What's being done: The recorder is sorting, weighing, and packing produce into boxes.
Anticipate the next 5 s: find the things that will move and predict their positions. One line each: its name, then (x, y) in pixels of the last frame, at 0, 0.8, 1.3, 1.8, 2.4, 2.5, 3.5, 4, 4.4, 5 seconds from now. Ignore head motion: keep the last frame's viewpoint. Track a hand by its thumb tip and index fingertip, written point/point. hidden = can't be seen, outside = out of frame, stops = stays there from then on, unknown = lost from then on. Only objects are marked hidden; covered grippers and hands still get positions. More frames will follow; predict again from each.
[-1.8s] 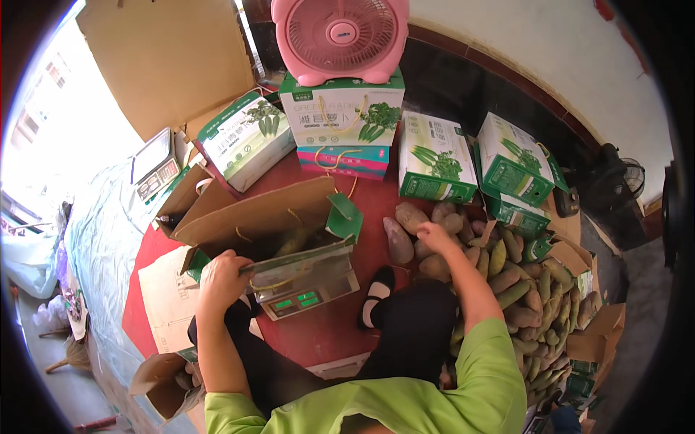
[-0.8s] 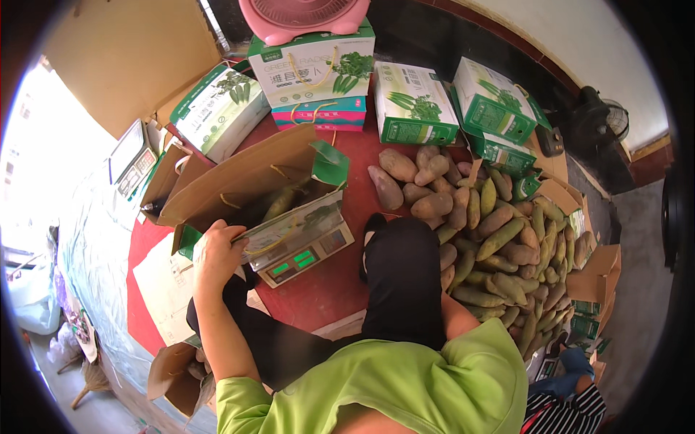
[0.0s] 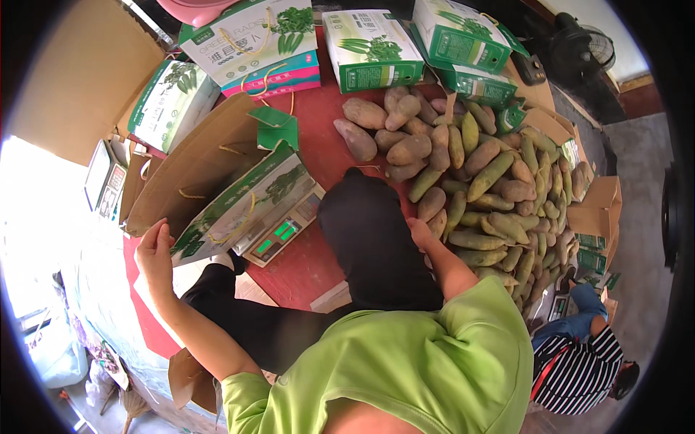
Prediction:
green and white produce box with green flaps: (223, 190) (228, 186) (231, 181) (227, 188) (223, 189) (218, 189) (211, 197) (206, 206) (211, 196) (240, 188)
long green radish with root tail: hidden hidden hidden (468, 241) (471, 241) (471, 243) (364, 113) (216, 184) (226, 194) hidden
left hand: (165, 225)/(164, 221) (160, 225)/(161, 219) (158, 224)/(160, 216) (162, 227)/(164, 219) (183, 239)/(180, 233) (197, 242)/(189, 233) (206, 247)/(207, 237) (204, 243)/(206, 234) (202, 240)/(203, 231) (193, 237)/(190, 223)
right hand: (403, 230)/(402, 227) (425, 244)/(424, 239) (449, 250)/(449, 242) (472, 247)/(472, 235) (473, 241)/(472, 232) (475, 244)/(474, 234) (392, 136)/(378, 99) (224, 187)/(207, 173) (217, 163)/(209, 148) (419, 246)/(419, 242)

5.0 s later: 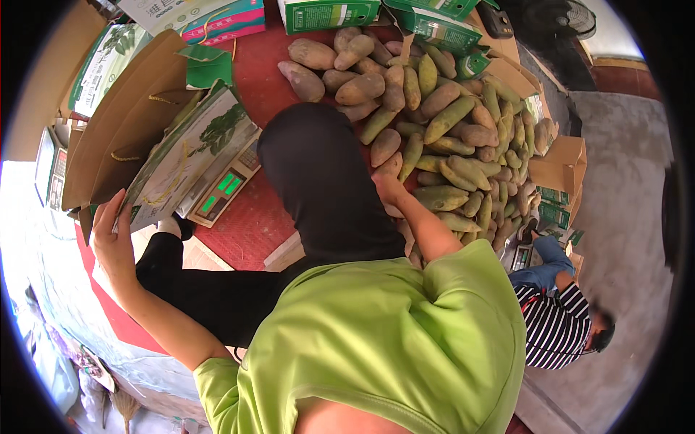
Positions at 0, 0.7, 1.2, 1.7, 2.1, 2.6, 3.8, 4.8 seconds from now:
green and white produce box with green flaps: (168, 141) (169, 139) (153, 143) (144, 147) (145, 150) (147, 147) (129, 166) (143, 169)
left hand: (124, 206)/(120, 191) (93, 207)/(93, 194) (93, 205)/(94, 195) (104, 196)/(101, 190) (111, 201)/(110, 192) (108, 199)/(107, 191) (128, 200)/(126, 201) (105, 198)/(103, 193)
right hand: (372, 189)/(371, 186) (399, 159)/(401, 153) (416, 152)/(413, 133) (409, 157)/(413, 142) (394, 153)/(398, 147) (378, 180)/(386, 159) (135, 104)/(116, 43) (187, 76)/(184, 63)

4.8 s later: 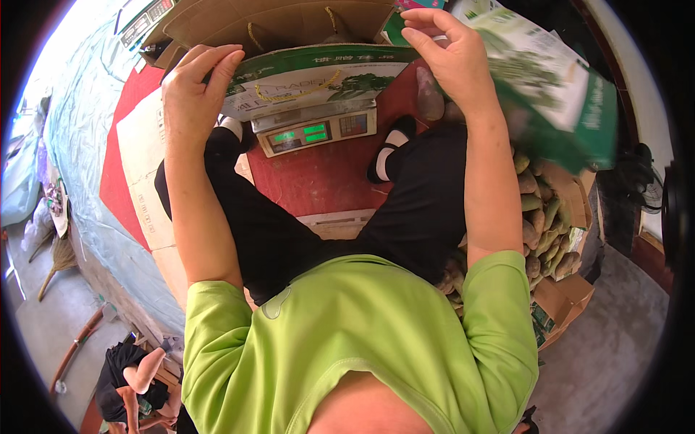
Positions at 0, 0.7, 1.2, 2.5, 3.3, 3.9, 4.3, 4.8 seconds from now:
green and white produce box with green flaps: (304, 63) (299, 58) (298, 53) (297, 52) (302, 59) (304, 59) (294, 49) (295, 54)
green and white radish gift box: (538, 92) (499, 67) (512, 74) (506, 23) stops
left hand: (240, 53)/(236, 49) (231, 54)/(227, 51) (229, 57)/(227, 54) (234, 56)/(232, 54) (239, 53)/(237, 51) (224, 50)/(222, 46) (185, 42)/(190, 38) (138, 50)/(144, 50)
right hand: (410, 31)/(411, 18) (523, 84)/(556, 64) (558, 126)/(556, 117) (529, 126)/(532, 121) (490, 60)/(498, 53) (472, 137)/(469, 130) (468, 142)/(464, 133) (457, 37)/(451, 30)

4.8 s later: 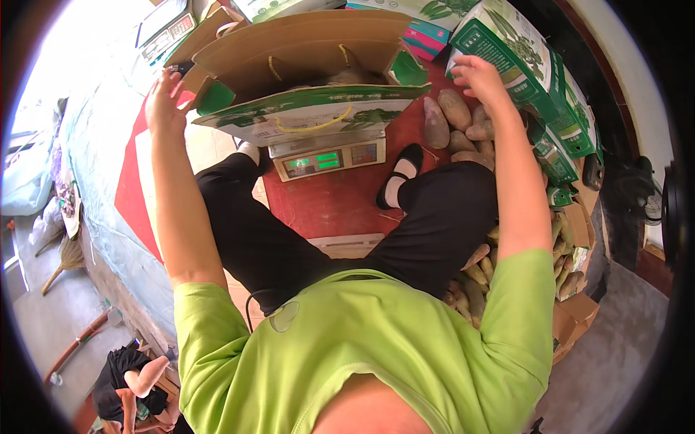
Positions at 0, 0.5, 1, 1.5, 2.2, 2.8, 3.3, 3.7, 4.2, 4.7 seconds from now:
green and white produce box with green flaps: (309, 87) (308, 87) (311, 80) (242, 72) (133, 234) (195, 283) (198, 283) hidden hidden hidden
green and white radish gift box: (510, 60) (510, 60) (510, 60) (510, 60) (510, 60) (510, 60) (510, 60) (510, 60) (510, 60) (548, 46)
left hand: (164, 74)/(169, 72) (199, 91)/(209, 102) (200, 91)/(213, 102) (143, 125)/(163, 121) (118, 279)/(124, 268) (169, 318)/(176, 310) (113, 240)/(115, 231) (286, 92)/(298, 82) (327, 137)/(329, 124) (326, 141)/(329, 128)
right hand: (457, 69)/(452, 62) (424, 69)/(416, 70) (424, 69)/(414, 60) (363, 13)/(352, 6) (152, 183)/(159, 174) (202, 235)/(202, 232) (211, 91)/(209, 87) (455, 47)/(450, 47) (510, 111)/(514, 110) (511, 98)/(515, 99)

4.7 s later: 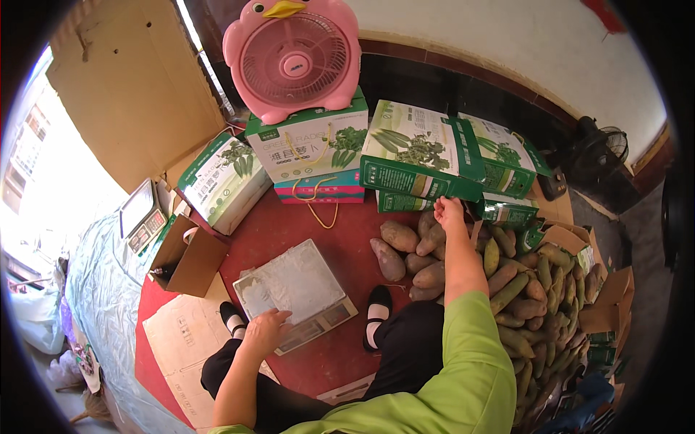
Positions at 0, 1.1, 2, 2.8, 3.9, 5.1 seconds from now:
green and white radish gift box: (421, 152) (329, 298) (236, 309) (250, 303) (267, 291) (271, 281)
left hand: (289, 327)/(289, 315) (264, 319)/(262, 306) (168, 313)/(166, 302) (234, 337)/(235, 333) (241, 333)/(248, 314) (239, 336)/(250, 312)
right hand: (439, 196)/(444, 193) (409, 250)/(416, 239) (322, 255)/(323, 251) (320, 231)/(324, 231) (407, 244)/(403, 240) (464, 340)/(467, 334)

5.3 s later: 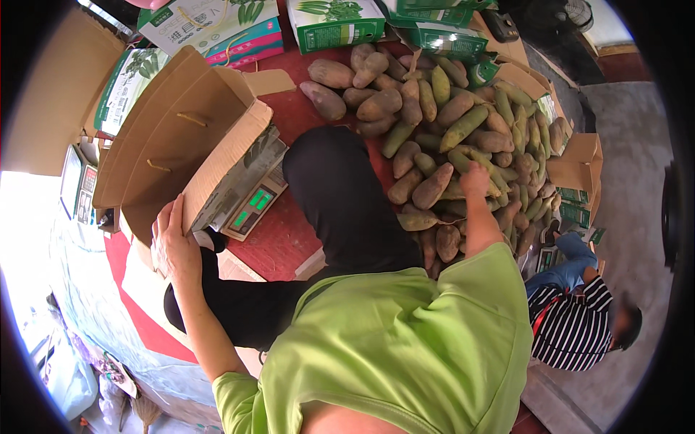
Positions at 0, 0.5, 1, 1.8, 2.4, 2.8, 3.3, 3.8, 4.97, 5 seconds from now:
green and white radish gift box: (185, 150) (183, 148) (181, 153) (180, 168) (177, 156) (187, 159) (190, 154) (186, 154) (186, 163) (185, 163)
long green radish: (467, 168) (464, 166) (448, 175) (218, 92) hidden hidden hidden hidden hidden hidden
brown sweet potato: (432, 186) (432, 186) (432, 186) (432, 186) (432, 186) (432, 186) (432, 186) (425, 184) (188, 87) (185, 97)
right hand: (464, 176)/(470, 164) (475, 190)/(489, 176) (458, 187)/(471, 185) (280, 105)/(280, 70) (181, 192)/(179, 184) (294, 83)/(291, 73) (440, 176)/(443, 177) (423, 179)/(446, 172) (218, 89)/(205, 43) (209, 105)/(194, 63)

